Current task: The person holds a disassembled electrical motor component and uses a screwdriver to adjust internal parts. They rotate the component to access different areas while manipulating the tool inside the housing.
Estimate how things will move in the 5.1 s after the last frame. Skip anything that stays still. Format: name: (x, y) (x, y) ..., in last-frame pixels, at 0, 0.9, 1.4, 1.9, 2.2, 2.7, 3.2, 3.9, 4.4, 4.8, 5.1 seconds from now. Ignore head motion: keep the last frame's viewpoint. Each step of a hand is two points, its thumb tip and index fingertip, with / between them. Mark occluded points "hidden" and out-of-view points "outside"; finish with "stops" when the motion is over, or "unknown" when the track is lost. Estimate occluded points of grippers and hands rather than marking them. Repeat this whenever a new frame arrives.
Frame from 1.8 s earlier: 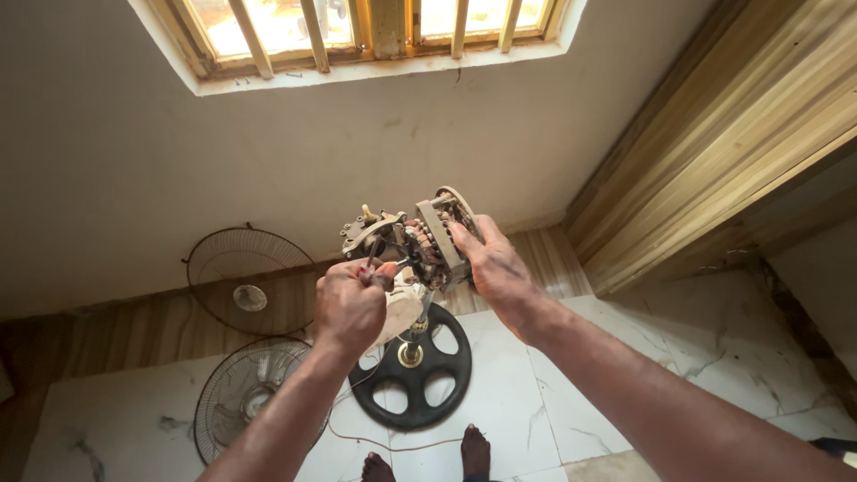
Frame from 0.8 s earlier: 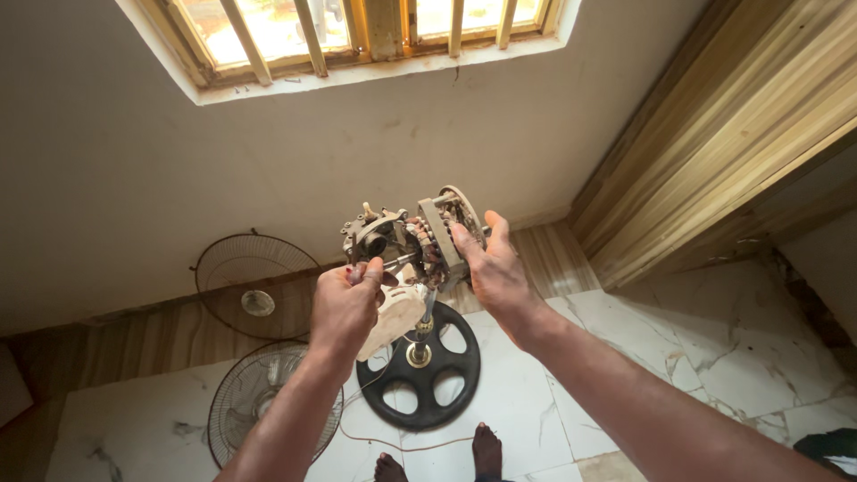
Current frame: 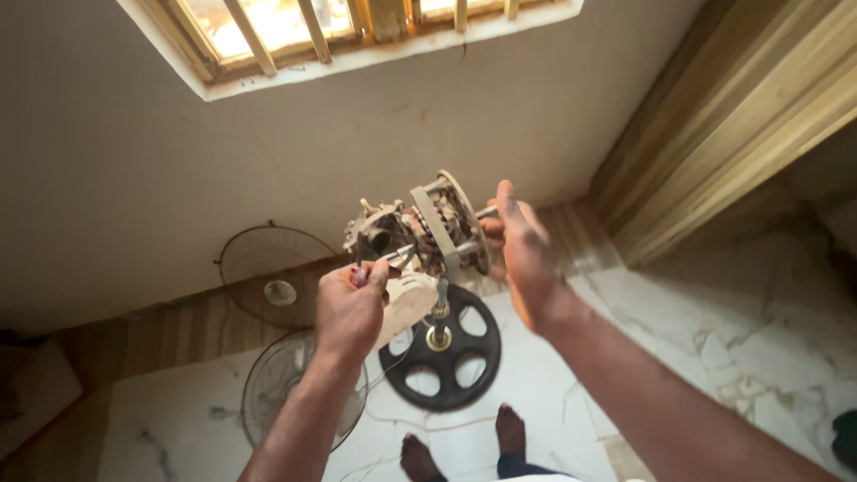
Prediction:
red-handled screwdriver: (359, 273) (397, 295) (398, 331) (373, 340) (351, 336) (307, 380) (294, 373) (384, 355) (434, 340) (450, 302) (444, 303)
small metal screws: hidden hidden hidden hidden (379, 351) (347, 391) (347, 377) (391, 319) (459, 293) (498, 263) (497, 252)
left hand: (385, 262)/(394, 281) (427, 270)/(437, 287) (397, 289)/(422, 293) (350, 299)/(375, 290) (324, 299)/(357, 293) (286, 347)/(320, 333) (278, 344)/(314, 312) (375, 327)/(404, 275) (430, 316)/(430, 275) (505, 289)/(499, 286) (492, 283)/(492, 275)
right hand: (507, 194)/(489, 206) (475, 210)/(469, 225) (498, 221)/(499, 228) (431, 340)/(445, 340) (399, 348)/(403, 345) (364, 393)/(370, 398) (349, 385)/(349, 390) (400, 330)/(405, 327) (476, 302)/(473, 298) (516, 267)/(507, 268) (517, 258)/(507, 263)

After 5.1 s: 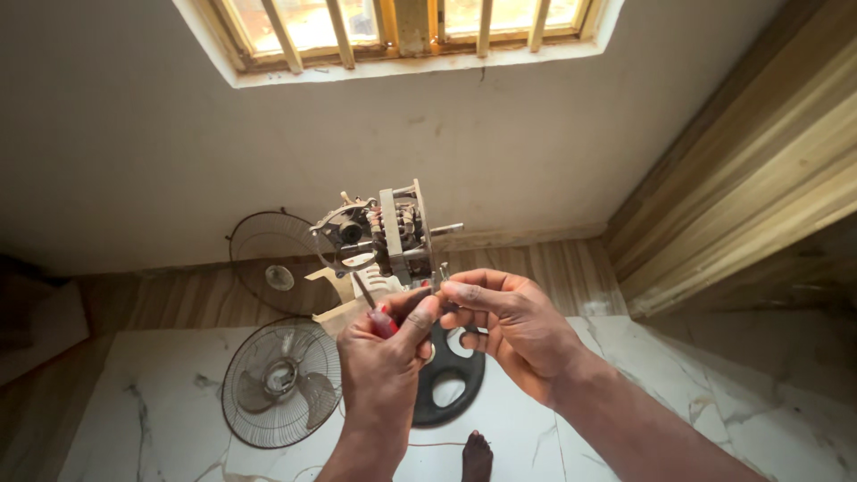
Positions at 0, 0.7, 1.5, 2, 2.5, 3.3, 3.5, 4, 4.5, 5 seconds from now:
red-handled screwdriver: (379, 316) (273, 293) (272, 245) (288, 247) (310, 218) (272, 255) (279, 267) (296, 254) (312, 229) (280, 237)
fan motor with coils and shaft: (400, 234) (400, 234) (400, 234) (400, 234) (422, 251) stops
metal motor end cover with gearbox: (345, 230) (345, 230) (345, 230) (345, 230) (381, 245) (366, 248) (365, 251) (370, 247) (356, 245) (343, 247)
small metal screws: (443, 274) (440, 266) (363, 261) (369, 263) (455, 240) hidden hidden hidden hidden hidden
left hand: (431, 305)/(436, 296) (325, 279)/(326, 273) (326, 252)/(334, 241) (328, 247)/(332, 246) (337, 221)/(345, 223) (316, 261)/(322, 253) (324, 267)/(327, 259) (339, 279)/(334, 233) (336, 267)/(348, 224) (320, 262)/(329, 219)
right hand: (460, 284)/(453, 287) (449, 260)/(440, 260) (375, 215)/(350, 226) (380, 235)/(363, 236) (444, 208)/(442, 219) (434, 215)/(437, 219) (435, 218)/(438, 221) (434, 220)/(435, 224) (432, 216)/(433, 220) (431, 218)/(429, 225)

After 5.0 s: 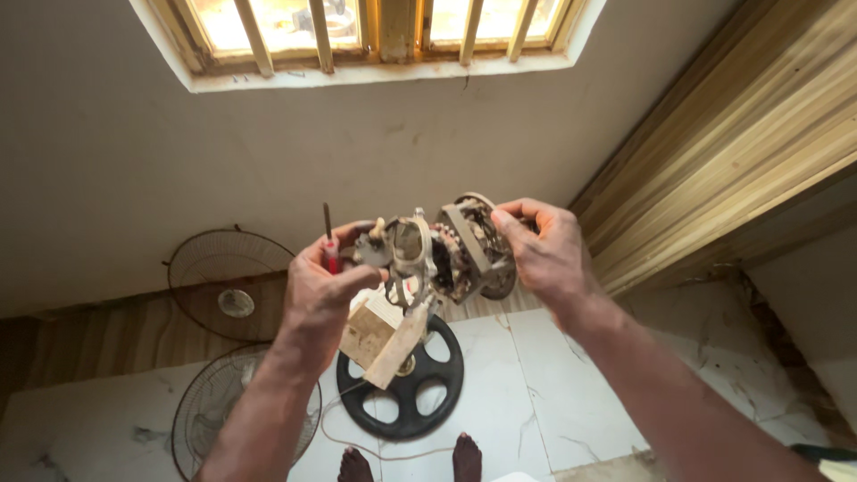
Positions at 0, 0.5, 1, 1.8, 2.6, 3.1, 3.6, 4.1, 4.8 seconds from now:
fan motor with coils and shaft: (470, 249) (474, 250) (470, 252) (472, 250) (473, 248) (474, 240) (486, 236) stops
metal motor end cover with gearbox: (398, 253) (398, 251) (394, 254) (383, 264) (387, 263) (380, 261) (381, 263) (388, 260) (387, 260)
left hand: (384, 271)/(377, 226) (386, 264)/(377, 220) (374, 266)/(371, 222) (358, 269)/(367, 232) (355, 279)/(370, 241) (346, 267)/(366, 234) (349, 277)/(360, 240) (364, 280)/(368, 241) (364, 276)/(363, 244)

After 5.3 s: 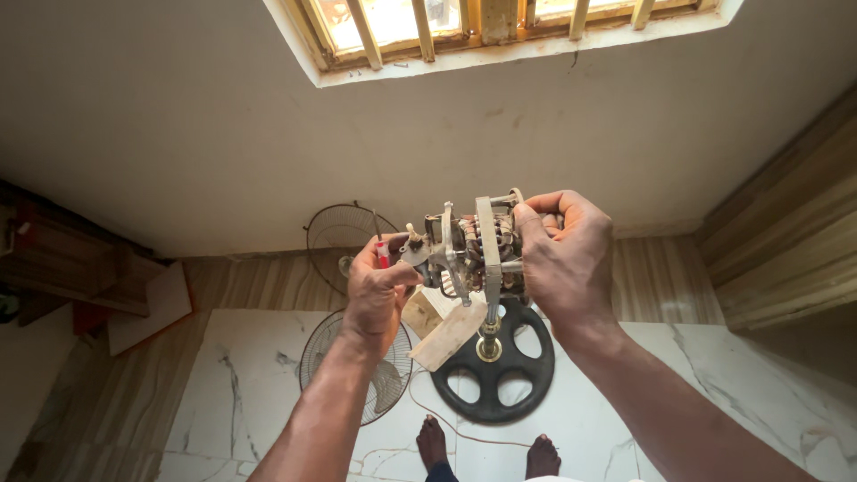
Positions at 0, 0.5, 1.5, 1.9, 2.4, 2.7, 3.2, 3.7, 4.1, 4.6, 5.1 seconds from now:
red-handled screwdriver: (382, 250) (382, 253) (384, 251) (388, 247) (387, 243) (389, 237) (400, 236) (385, 239) (384, 240) (362, 205) (391, 213)
fan motor with coils and shaft: (493, 246) (489, 250) (470, 255) (463, 257) (456, 253) (458, 250) (461, 249) (452, 249) (451, 253) (454, 266) (454, 266)
metal motor end cover with gearbox: (437, 253) (437, 252) (438, 255) (442, 256) (443, 250) (445, 248) (449, 247) (449, 247) (448, 250) (412, 263) hidden
small metal screws: hidden hidden hidden hidden hidden hidden hidden hidden hidden (508, 198) (441, 198)
left hand: (418, 273)/(412, 237) (419, 278)/(412, 239) (423, 279)/(416, 239) (428, 280)/(423, 239) (432, 277)/(424, 237) (434, 276)/(426, 234) (433, 272)/(433, 227) (414, 246)/(423, 227) (414, 252)/(421, 235) (396, 215)/(405, 205) (412, 214)/(409, 209)
right hand: (520, 206)/(519, 214) (515, 209)/(515, 215) (505, 217)/(505, 214) (503, 214)/(497, 214) (499, 212)/(491, 212) (504, 208)/(494, 212) (510, 210)/(499, 211) (504, 210)/(490, 213) (502, 214)/(492, 215) (505, 125)/(467, 158) (452, 170)/(424, 140)

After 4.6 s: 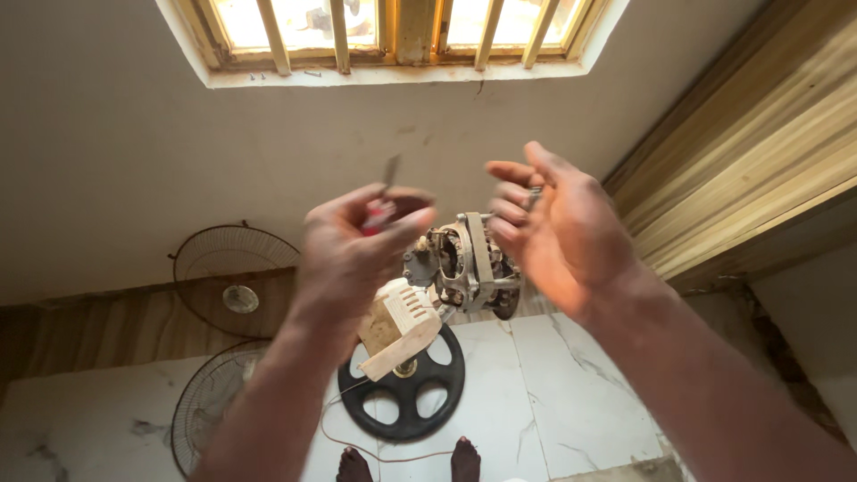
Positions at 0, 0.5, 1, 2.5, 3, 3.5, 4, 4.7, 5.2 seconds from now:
red-handled screwdriver: (379, 210) (431, 214) (436, 212) (417, 185) (391, 202) (377, 215) (376, 215) (380, 226) (384, 227)
fan motor with coils and shaft: (482, 264) (482, 264) hidden (470, 240) stops
metal motor end cover with gearbox: (438, 265) hidden hidden (426, 248) stops
small metal screws: (533, 197) (460, 200) (462, 202) hidden hidden hidden hidden hidden hidden
left hand: (422, 218)/(421, 209) (459, 214)/(447, 210) (446, 209)/(438, 200) (448, 213)/(438, 214) (408, 189)/(414, 194) (402, 219)/(407, 217) (400, 215)/(405, 217) (390, 210)/(399, 220) (395, 210)/(401, 224)
right hand: (532, 132)/(490, 162) (478, 173)/(437, 145) (478, 179)/(438, 152) (449, 289)/(479, 229) (453, 285)/(483, 232) (449, 283)/(481, 228) stops

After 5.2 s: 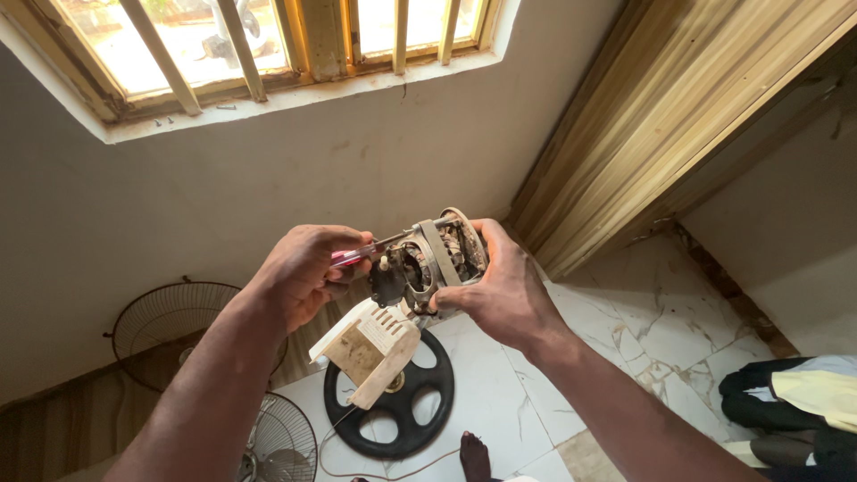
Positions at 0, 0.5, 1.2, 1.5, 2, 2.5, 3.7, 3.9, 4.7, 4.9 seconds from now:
left hand: (364, 236)/(372, 247) (361, 231)/(371, 242) (374, 236)/(375, 230) (375, 228)/(372, 250) (370, 222)/(372, 247) (371, 215)/(373, 245) (363, 234)/(372, 253) (375, 243)/(378, 237) (358, 230)/(359, 255) (371, 236)/(367, 242)

